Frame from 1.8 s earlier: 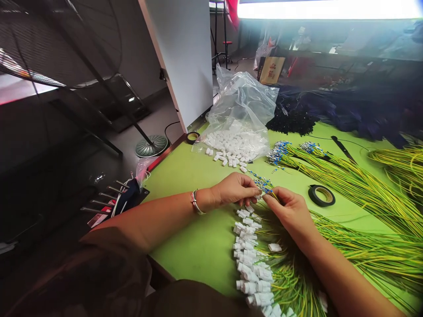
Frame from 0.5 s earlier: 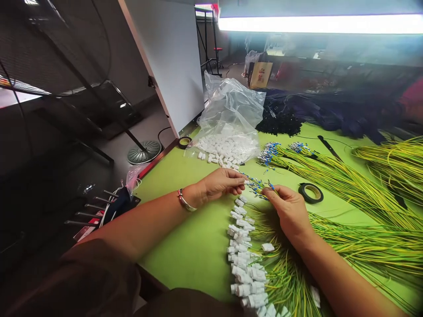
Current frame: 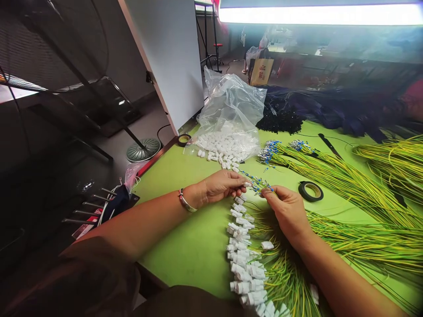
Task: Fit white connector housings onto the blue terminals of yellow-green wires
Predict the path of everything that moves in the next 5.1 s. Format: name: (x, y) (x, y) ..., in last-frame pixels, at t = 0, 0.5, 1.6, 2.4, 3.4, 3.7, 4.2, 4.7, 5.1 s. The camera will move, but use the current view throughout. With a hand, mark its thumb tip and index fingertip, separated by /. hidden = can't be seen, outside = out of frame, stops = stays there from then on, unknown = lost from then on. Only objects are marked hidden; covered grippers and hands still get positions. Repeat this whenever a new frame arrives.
white connector housing: (247, 184) (251, 191) (252, 196) (251, 232) hidden hidden hidden hidden hidden
white connector housing: hidden hidden hidden hidden (246, 183) (250, 187) (252, 191) (252, 194) hidden
left hand: (253, 182)/(251, 187) (256, 190)/(254, 191) (257, 194)/(255, 194) (251, 229)/(252, 230) (248, 182)/(249, 180) (252, 188)/(252, 181) (255, 193)/(252, 189) (250, 197)/(250, 195) (239, 175)/(248, 169)
right hand: (262, 190)/(262, 200) (258, 191)/(259, 203) (255, 193)/(263, 210) (263, 186)/(262, 195) (260, 193)/(262, 201) (259, 195)/(261, 202) (256, 195)/(259, 203) (257, 190)/(260, 199) (252, 193)/(253, 201)

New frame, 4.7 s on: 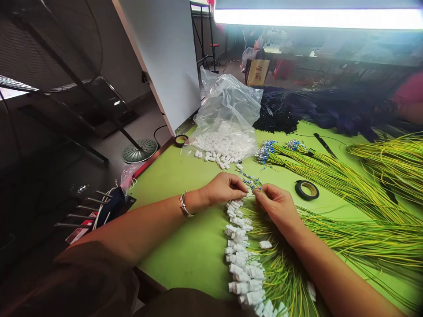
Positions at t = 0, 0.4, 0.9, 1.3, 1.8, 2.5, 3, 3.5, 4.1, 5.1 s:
white connector housing: hidden hidden hidden hidden hidden (248, 188) (251, 193) (250, 195) stops
left hand: (247, 196)/(247, 195) (236, 175)/(245, 169) (237, 177)/(235, 178) (232, 173)/(239, 173) (229, 171)/(233, 169) (251, 186)/(246, 185) (254, 193)/(249, 190) (253, 193)/(246, 189) stops
right hand: (254, 190)/(258, 199) (249, 193)/(250, 201) (253, 192)/(249, 201) (251, 191)/(248, 197) (255, 191)/(253, 200) (257, 193)/(256, 203) (253, 198)/(256, 209) (253, 194)/(258, 202) stops

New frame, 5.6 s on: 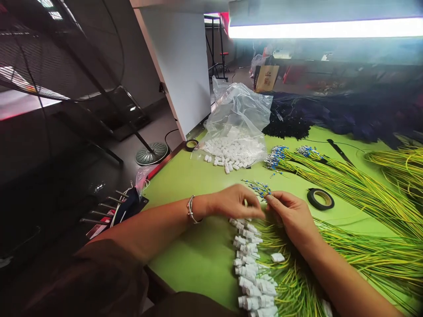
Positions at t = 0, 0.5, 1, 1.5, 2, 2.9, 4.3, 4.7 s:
white connector housing: hidden hidden (255, 192) (260, 199) (259, 200) (260, 205) hidden hidden
left hand: (258, 209)/(254, 211) (229, 172)/(227, 171) (256, 190)/(259, 187) (263, 201)/(259, 198) (263, 202)/(258, 199) (260, 208)/(259, 208) (245, 177)/(246, 179) (254, 186)/(256, 189)
right hand: (267, 196)/(266, 201) (265, 198)/(264, 206) (266, 204)/(264, 209) (263, 205)/(260, 210) (263, 207)/(262, 215) (267, 206)/(265, 213) (276, 192)/(276, 195) (268, 196)/(264, 194)

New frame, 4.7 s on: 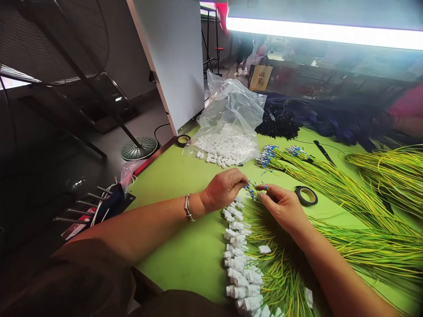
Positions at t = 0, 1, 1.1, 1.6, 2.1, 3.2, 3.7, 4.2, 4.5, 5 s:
left hand: (245, 183)/(247, 186) (215, 160)/(218, 163) (216, 156)/(219, 155) (253, 190)/(251, 186) (254, 196)/(252, 190) (250, 198)/(247, 201) (249, 199)/(245, 200) (251, 199)/(244, 200) (250, 200)/(243, 202) (251, 201)/(243, 203)
right hand: (259, 193)/(254, 191) (265, 188)/(265, 194) (265, 188)/(264, 194) (263, 194)/(263, 201) (259, 197)/(259, 205) (256, 197)/(261, 208) (256, 199)/(259, 209) (257, 201)/(255, 208) (257, 203)/(259, 210) (258, 202)/(259, 210)

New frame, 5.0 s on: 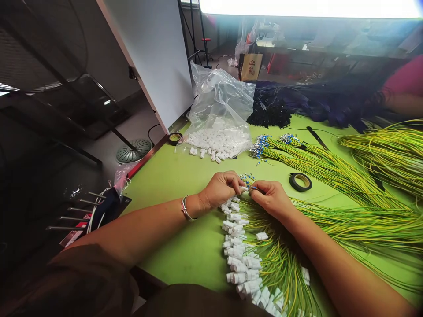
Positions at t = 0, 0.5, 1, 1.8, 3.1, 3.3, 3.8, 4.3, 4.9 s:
white connector housing: (244, 189) (243, 188) (252, 230) (245, 206) stops
left hand: (246, 192)/(239, 195) (244, 190)/(238, 193) (243, 217)/(257, 227) (215, 161)/(222, 162) (247, 186)/(245, 180) (248, 186)/(246, 181) (250, 188)/(248, 183) stops
right hand: (254, 193)/(255, 200) (255, 192)/(257, 199) (253, 183)/(248, 182) (257, 186)/(254, 188) (252, 191)/(250, 194) (252, 192)/(250, 195) (252, 193)/(250, 195) (251, 192)/(249, 195) (255, 193)/(254, 199)

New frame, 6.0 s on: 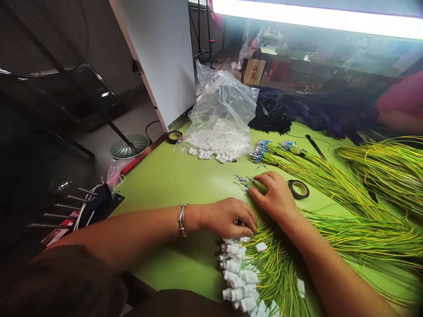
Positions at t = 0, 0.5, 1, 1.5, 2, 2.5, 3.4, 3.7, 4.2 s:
small bunch of yellow-green wires with blue terminals: (246, 184) (253, 189) (256, 185) (250, 187) (249, 189) stops
white connector housing: hidden hidden hidden hidden (238, 178) (241, 182) (245, 190) (245, 220) (245, 217)
left hand: (253, 235)/(261, 241) (253, 234)/(258, 238) (251, 208)/(253, 211) (222, 167)/(225, 166) (241, 176)/(239, 173) (243, 182)/(241, 178) (247, 192)/(243, 187) (246, 217)/(252, 221) (209, 157)/(212, 158)
right hand: (253, 187)/(255, 181) (262, 182)/(265, 187) (264, 182)/(265, 182) (257, 184)/(256, 184) (257, 181)/(257, 190) (253, 187)/(256, 197) (247, 191)/(246, 197) (259, 181)/(256, 184) (259, 183)/(258, 183)

